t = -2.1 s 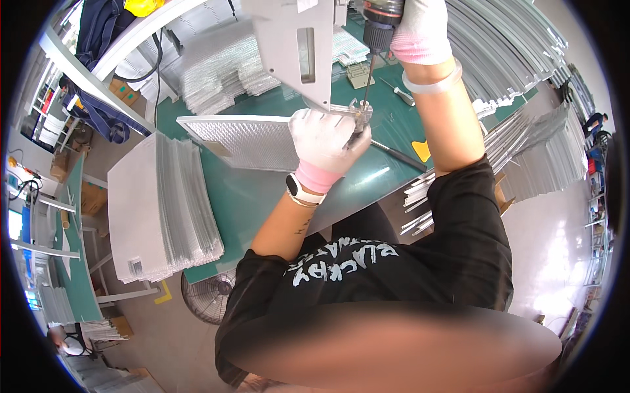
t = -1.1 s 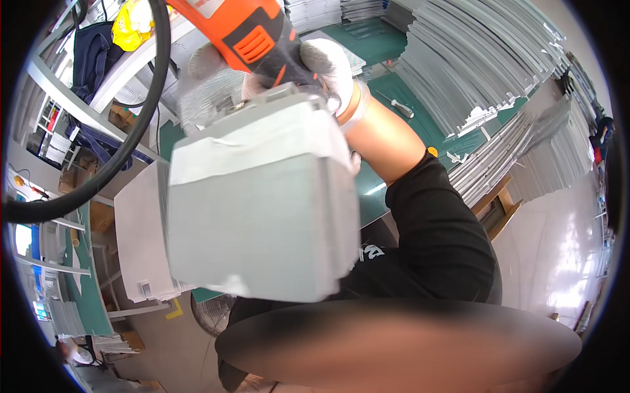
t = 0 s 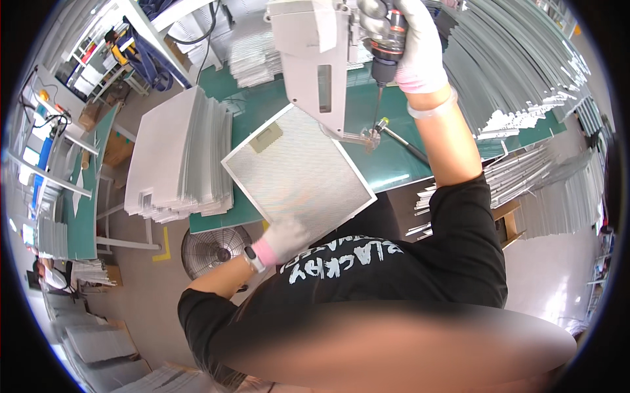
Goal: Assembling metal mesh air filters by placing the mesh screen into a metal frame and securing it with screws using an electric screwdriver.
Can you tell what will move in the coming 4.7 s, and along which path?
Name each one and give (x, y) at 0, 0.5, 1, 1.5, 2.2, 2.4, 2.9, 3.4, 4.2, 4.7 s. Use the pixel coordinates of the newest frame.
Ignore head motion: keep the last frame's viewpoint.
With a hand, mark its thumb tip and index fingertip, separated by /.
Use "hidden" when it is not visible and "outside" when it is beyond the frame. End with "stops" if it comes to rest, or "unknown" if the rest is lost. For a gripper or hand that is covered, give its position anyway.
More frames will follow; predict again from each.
orange electric screwdriver with screw feeder: (374, 39) (367, 50) (360, 81) (355, 99) (406, 31) (396, 30) (364, 29) stops
framed metal mesh filter: (298, 177) (339, 200) (355, 210) (373, 213) (332, 174) (319, 147) (310, 146) (319, 126) (317, 119) (296, 108)
small hammer with black handle: (404, 143) (404, 143) (404, 143) (404, 143) (404, 143) (404, 143) (404, 143) (404, 143) (407, 157) (501, 118)
left hand: (299, 238)/(299, 230) (335, 179)/(322, 176) (344, 195)/(336, 186) (356, 202)/(355, 184) (323, 123)/(306, 119) (309, 81)/(297, 79) (274, 82)/(264, 81) (335, 115)/(344, 97) (360, 113)/(363, 105) (374, 125)/(368, 99)
right hand: outside (405, 5)/outside (369, 56)/(352, 57) (362, 114)/(316, 78) outside unknown

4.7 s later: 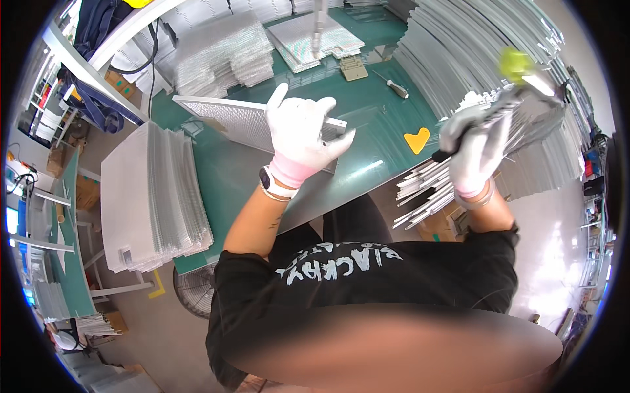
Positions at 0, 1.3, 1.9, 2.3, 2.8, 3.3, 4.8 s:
framed metal mesh filter: (258, 126) (386, 133) outside outside hidden hidden hidden
small hammer with black handle: (487, 113) hidden (370, 138) stops
notched metal mesh sheet: hidden (118, 199) (118, 199) (118, 206) (261, 121) (276, 156) (276, 158)
notched metal mesh sheet: hidden hidden hidden (214, 42) (214, 45) (215, 48) (166, 59)
left hand: (347, 134)/(336, 108) (167, 219)/(184, 169) (150, 239)/(128, 241) (106, 243)/(95, 238) (284, 234)/(248, 204) (207, 64)/(185, 62) (123, 111)/(123, 95)
right hand: (481, 128)/(497, 86) (488, 131)/(485, 128) unknown

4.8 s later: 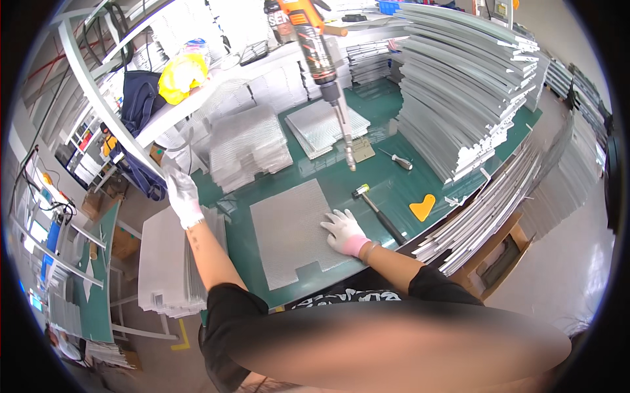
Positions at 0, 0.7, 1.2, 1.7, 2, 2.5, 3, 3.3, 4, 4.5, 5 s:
notched metal mesh sheet: (207, 142) (293, 235) (293, 225) (297, 230) (296, 229) (303, 228) stops
coarse metal mesh sheet: (325, 124) (325, 124) (325, 124) (325, 124) (325, 124) (325, 124) (329, 117) (348, 113) (339, 120) (345, 117) (332, 123)
left hand: (171, 179)/(172, 166) (269, 277)/(265, 268) (280, 264)/(262, 256) (284, 267)/(266, 258) (284, 269)/(266, 260) (282, 269)/(267, 247) (280, 271)/(257, 247) (285, 271)/(260, 246) (287, 280)/(262, 258) (289, 277)/(265, 254) unknown
right hand: (332, 235)/(325, 223) (352, 224)/(355, 195) (344, 236)/(341, 219) (345, 243)/(343, 226) (344, 244)/(341, 227) (338, 207)/(341, 201) (325, 136)/(339, 126) (332, 147)/(345, 137) (345, 154)/(353, 143) (351, 147)/(356, 135) (340, 155)/(352, 136)

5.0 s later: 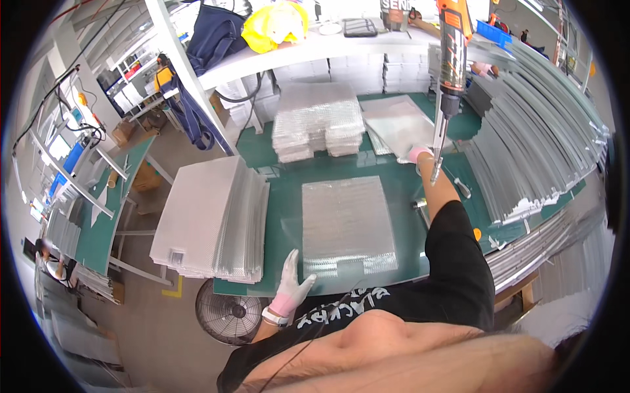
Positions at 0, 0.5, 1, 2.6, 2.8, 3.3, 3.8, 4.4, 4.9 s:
notched metal mesh sheet: (348, 226) (348, 226) (348, 226) (348, 226) (348, 226) (348, 226) (348, 227) (355, 240) (351, 244)
coarse metal mesh sheet: (402, 124) (408, 125) (411, 131) (328, 184) (340, 196) (347, 221) (347, 220) (355, 240) (351, 244)
gray-green plastic latch: (431, 162) (431, 162) (431, 162) (431, 162) (431, 162) (431, 162) (431, 162) (434, 161) (366, 314)
right hand: (401, 158)/(416, 143) (414, 133)/(426, 127) (416, 153)/(423, 147) (375, 251)/(391, 219) (402, 244)/(419, 211) (388, 252)/(397, 230) (386, 251)/(391, 234) (428, 173)/(443, 162) (371, 316)/(369, 311)

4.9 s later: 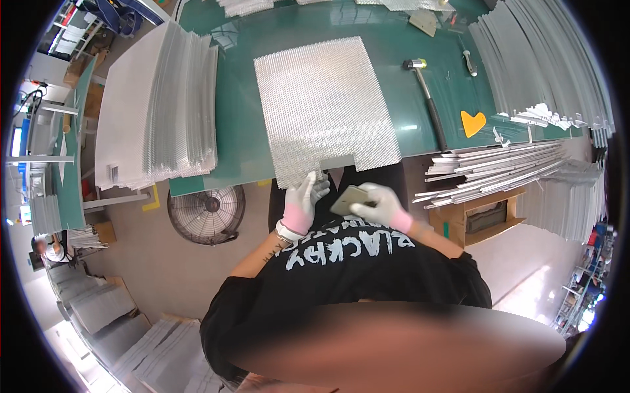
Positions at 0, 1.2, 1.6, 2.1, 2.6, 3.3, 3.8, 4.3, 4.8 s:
notched metal mesh sheet: (325, 108) (326, 112) (326, 114) (322, 117) (321, 116) (322, 116) (336, 133) (340, 141) (338, 97)
coarse metal mesh sheet: (325, 108) (326, 112) (326, 114) (322, 117) (321, 116) (322, 116) (336, 133) (340, 141) (338, 97)
gray-green plastic latch: (350, 200) (345, 181) (342, 184) (334, 187) (334, 184) (333, 179) (365, 188) (366, 194) (351, 174)
left hand: (311, 173)/(320, 174) (320, 182)/(326, 170) (318, 181)/(325, 183) (327, 182)/(335, 188) (320, 187)/(330, 185) (328, 205)/(334, 193) (360, 170)/(374, 139) (367, 178)/(376, 148) (359, 191)/(375, 177)
right hand: (355, 201)/(353, 194) (352, 179)/(343, 175) (346, 183)/(339, 184) (361, 169)/(357, 179) (358, 169)/(355, 180) (352, 175)/(345, 177) (374, 179)/(364, 179) (378, 176)/(374, 173) (431, 196)/(428, 192)

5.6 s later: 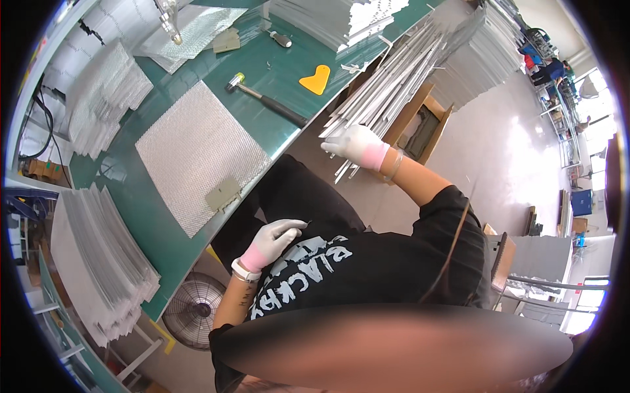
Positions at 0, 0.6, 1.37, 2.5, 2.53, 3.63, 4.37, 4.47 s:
notched metal mesh sheet: (200, 157) (200, 157) (200, 157) (200, 157) (200, 157) (146, 174) (151, 189) (132, 206)
coarse metal mesh sheet: (200, 157) (200, 157) (200, 157) (200, 157) (200, 157) (146, 174) (151, 189) (132, 206)
gray-green plastic latch: (222, 194) (222, 194) (222, 194) (222, 194) (222, 194) (195, 175) (207, 172) (202, 175)
long metal frame strip: (366, 113) (305, 153) (315, 165) (301, 249) (305, 248) (323, 227) (325, 215) (323, 217)
left hand: (294, 231)/(302, 225) (247, 188)/(258, 174) (239, 245)/(252, 234) (267, 214)/(270, 201) (266, 207)/(272, 196) (221, 142)/(227, 135) (158, 225)/(157, 213) (169, 221)/(151, 209)
right hand: (339, 147)/(323, 141) (286, 230)/(272, 225) (374, 91)/(366, 92) (252, 135)/(246, 135) (256, 147)/(248, 141) (272, 179)/(261, 156) (225, 131)/(228, 130) (224, 135)/(226, 133)

